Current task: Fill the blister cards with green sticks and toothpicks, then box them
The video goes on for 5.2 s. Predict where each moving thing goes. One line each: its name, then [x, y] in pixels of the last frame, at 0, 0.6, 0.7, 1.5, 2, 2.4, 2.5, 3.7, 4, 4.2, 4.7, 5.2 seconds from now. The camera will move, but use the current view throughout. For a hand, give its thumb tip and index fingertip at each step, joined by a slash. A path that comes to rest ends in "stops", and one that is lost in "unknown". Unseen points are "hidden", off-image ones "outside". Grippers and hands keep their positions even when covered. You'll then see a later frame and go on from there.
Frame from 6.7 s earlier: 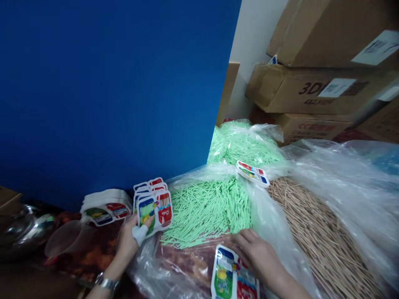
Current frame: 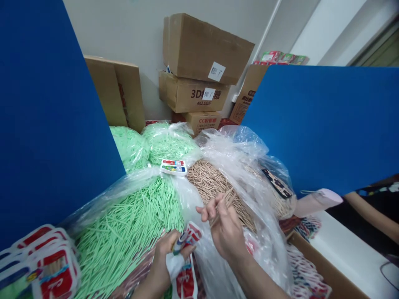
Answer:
green and red printed blister card: [189, 244] [173, 242] [172, 240] [145, 222] [125, 218] [130, 224] [131, 225] [137, 227] [139, 228] [141, 227] [146, 227] [145, 227]
small bunch of tan toothpicks: [222, 207] [181, 226] [181, 224] hidden hidden hidden hidden hidden hidden hidden hidden hidden
small bunch of green sticks: hidden hidden hidden hidden hidden [174, 221] [174, 221] [168, 203] [168, 204] [170, 202] [173, 197] [153, 210]
right hand: [221, 202]/[214, 204] [185, 221]/[178, 221] [185, 223]/[179, 210] [143, 217]/[155, 218] [173, 207]/[170, 208] [178, 219]/[171, 219] [176, 219]/[170, 219] [167, 194]/[164, 194] [164, 198]/[168, 201] [167, 199]/[172, 202] [174, 185]/[173, 185] [152, 206]/[146, 205]

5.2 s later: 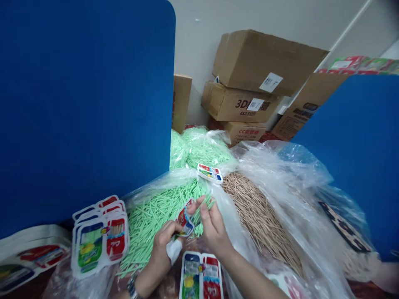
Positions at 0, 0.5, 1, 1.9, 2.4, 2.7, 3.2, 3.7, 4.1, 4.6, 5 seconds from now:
green and red printed blister card: [186, 221] [189, 219] [187, 217] [180, 225] [179, 227] [178, 228] [126, 264] [102, 251] [100, 247] [98, 240] [94, 243]
stack of filled blister cards: [100, 226] [100, 226] [100, 226] [100, 226] [100, 226] [100, 226] [100, 226] [99, 233] [100, 234] [98, 231] [94, 233]
small bunch of green sticks: [203, 208] [196, 213] hidden hidden hidden hidden hidden hidden hidden hidden hidden
left hand: [182, 234]/[183, 238] [185, 234]/[186, 232] [182, 229]/[185, 228] [180, 230]/[175, 232] [174, 231]/[169, 221] [177, 234]/[172, 221] [126, 265]/[126, 259] [97, 246]/[99, 242] [93, 255]/[70, 239] [90, 247]/[64, 236] [91, 250]/[65, 237]
right hand: [203, 205]/[196, 202] [207, 206]/[200, 190] [205, 207]/[200, 208] [193, 215]/[193, 220] [195, 216]/[195, 220] [193, 217]/[193, 222] [182, 234]/[177, 229] [114, 239]/[121, 208] [109, 236]/[123, 201] [105, 225]/[119, 200] [98, 235]/[116, 196]

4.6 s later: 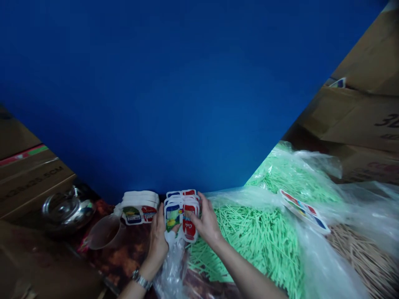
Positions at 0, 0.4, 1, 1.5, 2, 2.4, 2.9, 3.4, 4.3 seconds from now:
stack of filled blister cards: [181, 213] [179, 213] outside outside outside outside outside outside outside
left hand: [175, 223]/[162, 204] [174, 224]/[162, 205] outside/[234, 255] outside outside outside outside outside outside
right hand: [189, 211]/[198, 193] [182, 216]/[197, 189] outside/[334, 289] outside outside outside outside outside outside

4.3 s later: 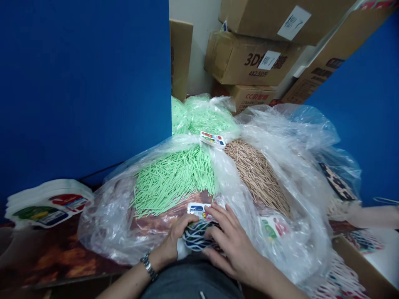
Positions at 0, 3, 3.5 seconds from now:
stack of filled blister cards: [201, 234] outside outside
left hand: [198, 243]/[200, 222] [258, 277]/[258, 264] [254, 275]/[253, 264]
right hand: [209, 247]/[207, 238] outside outside

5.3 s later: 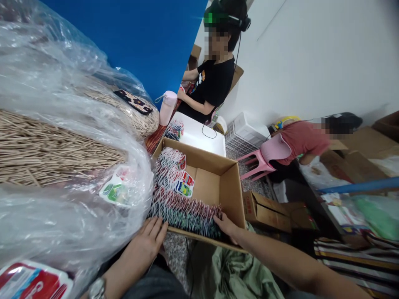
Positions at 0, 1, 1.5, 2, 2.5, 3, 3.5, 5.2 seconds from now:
green and red printed blister card: [31, 285] [31, 285] [31, 285] [31, 285] outside outside outside outside
left hand: [152, 237]/[168, 225] [157, 233]/[167, 223] [158, 233]/[166, 228] [143, 290]/[151, 274] outside outside outside unknown

